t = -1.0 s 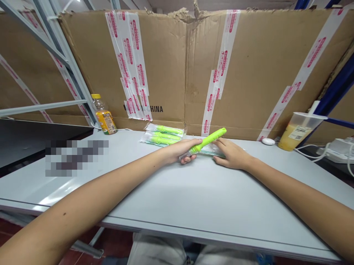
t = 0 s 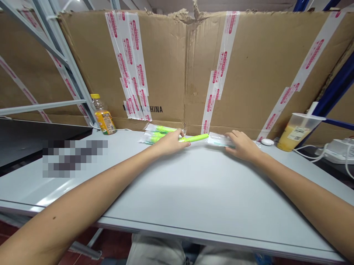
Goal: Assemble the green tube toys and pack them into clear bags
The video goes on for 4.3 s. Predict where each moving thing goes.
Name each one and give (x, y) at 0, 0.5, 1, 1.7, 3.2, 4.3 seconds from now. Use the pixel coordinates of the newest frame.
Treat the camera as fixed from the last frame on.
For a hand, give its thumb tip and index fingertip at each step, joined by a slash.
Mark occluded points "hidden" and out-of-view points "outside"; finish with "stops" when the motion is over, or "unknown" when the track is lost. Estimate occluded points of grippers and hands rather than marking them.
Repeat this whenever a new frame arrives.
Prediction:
green tube toy with clear cap: (189, 139) (196, 139) (203, 143) (208, 146) (211, 149) (213, 152)
clear plastic bag with teal insert: (223, 141) (219, 145) (216, 146) (215, 149) (213, 150) (211, 152)
left hand: (190, 144)/(183, 138) (185, 144)/(188, 137) (190, 146)/(193, 139) (195, 145)/(195, 142) (196, 144)/(196, 143) (201, 144)/(200, 141)
right hand: (227, 146)/(224, 137) (224, 149)/(220, 140) (220, 150)/(216, 141) (217, 152)/(216, 145) (216, 153)/(215, 147) (205, 157)/(211, 151)

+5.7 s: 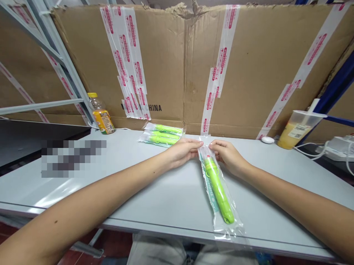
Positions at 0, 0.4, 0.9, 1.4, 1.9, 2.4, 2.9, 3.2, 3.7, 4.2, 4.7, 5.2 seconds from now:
green tube toy with clear cap: (217, 185) (217, 186) (216, 188) (214, 184) (215, 182) (216, 185) (213, 180) (213, 181) (212, 186) stops
left hand: (205, 144)/(206, 146) (202, 145)/(201, 147) (202, 147)/(203, 147) (203, 145)/(202, 142) (201, 143)/(205, 143) (200, 144)/(204, 148) (204, 138)/(198, 143) (208, 144)/(207, 151) (206, 142)/(207, 151) (205, 139)/(201, 152) (202, 137)/(204, 149) (207, 147)/(207, 155)
right hand: (207, 147)/(212, 152) (207, 147)/(209, 150) (207, 147)/(210, 149) (210, 147)/(211, 145) (212, 145)/(216, 145) (218, 148)/(217, 150) (212, 144)/(215, 148) (211, 147)/(217, 143) (210, 148)/(206, 152) (210, 148)/(204, 151) (211, 147)/(205, 150) (210, 149)/(205, 153)

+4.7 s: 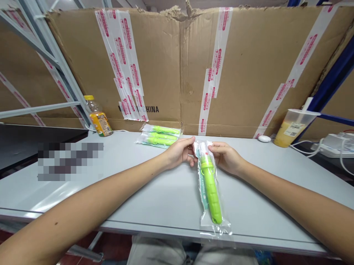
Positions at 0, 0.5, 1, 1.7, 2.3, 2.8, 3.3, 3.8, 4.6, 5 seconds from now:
green tube toy with clear cap: (210, 184) (210, 185) (210, 186) (210, 187) (207, 185) (207, 186) (210, 159) (212, 165) (161, 133) (160, 133)
clear plastic bag with teal insert: (210, 190) (210, 191) (210, 192) (210, 193) (207, 191) (207, 192) (211, 163) (213, 168) (162, 134) (159, 135)
left hand: (198, 137)/(200, 149) (203, 147)/(203, 156) (204, 149)/(203, 157) (203, 148)/(202, 154) (200, 146)/(199, 153) (200, 147)/(197, 155) (191, 137)/(189, 138) (202, 163)/(205, 158) (155, 136)/(158, 134) (179, 146)/(184, 144)
right hand: (207, 148)/(202, 150) (206, 149)/(201, 153) (205, 147)/(201, 154) (206, 147)/(206, 153) (209, 146)/(207, 154) (210, 153)/(209, 155) (204, 159)/(202, 151) (206, 162)/(198, 156) (212, 148)/(214, 152) (213, 149)/(213, 150)

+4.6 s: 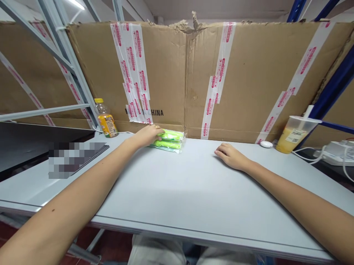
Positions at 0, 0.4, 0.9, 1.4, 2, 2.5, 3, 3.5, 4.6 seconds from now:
left hand: (160, 138)/(163, 136) (183, 148)/(187, 146) (199, 158)/(200, 162) (204, 155)/(203, 158) (201, 155)/(201, 157) (200, 155)/(201, 157) (200, 155)/(200, 158) (199, 155)/(199, 157) (169, 141)/(170, 140)

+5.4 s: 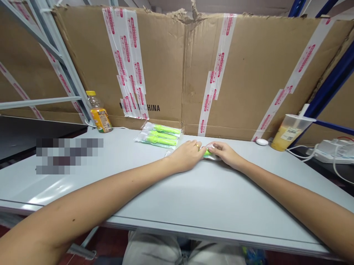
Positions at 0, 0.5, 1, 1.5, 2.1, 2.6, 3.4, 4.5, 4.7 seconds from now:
green tube toy with clear cap: (206, 153) (206, 148) (207, 148) (209, 147) (211, 147) (215, 144) (213, 146) (208, 140) (192, 133)
clear plastic bag with teal insert: (206, 155) (207, 150) (207, 150) (209, 149) (209, 149) (213, 146) (212, 148) (212, 142) (215, 141)
left hand: (202, 157)/(201, 152) (198, 156)/(196, 150) (198, 153)/(194, 149) (194, 149)/(192, 149) (186, 143)/(190, 146) (182, 142)/(185, 144) (189, 150)/(185, 150) (189, 140)/(187, 139) (179, 124)/(175, 126)
right hand: (207, 148)/(206, 150) (219, 142)/(221, 144) (219, 141)/(221, 144) (221, 142)/(223, 144) (222, 142)/(225, 143) (227, 141)/(231, 141) (227, 141)/(231, 141) (229, 139)/(230, 138) (234, 139)/(236, 137)

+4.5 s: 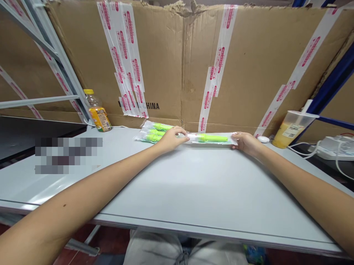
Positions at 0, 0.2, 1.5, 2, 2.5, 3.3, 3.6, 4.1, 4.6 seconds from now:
green tube toy with clear cap: (208, 138) (191, 131) (212, 155) (214, 155) (210, 152) (206, 159) (204, 158) (207, 154) (210, 162)
left hand: (189, 138)/(187, 137) (179, 122)/(175, 124) (197, 155)/(200, 151) (200, 159)/(201, 153) (199, 157)/(200, 151) (196, 154)/(195, 153) (191, 160)/(192, 159) (195, 150)/(198, 150) (199, 160)/(199, 156)
right hand: (230, 137)/(231, 135) (235, 137)/(237, 135) (224, 144)/(219, 143) (226, 142)/(222, 141) (209, 156)/(213, 157) (197, 168)/(209, 169) (203, 163)/(207, 161) (204, 160)/(210, 161) (200, 171)/(209, 170)

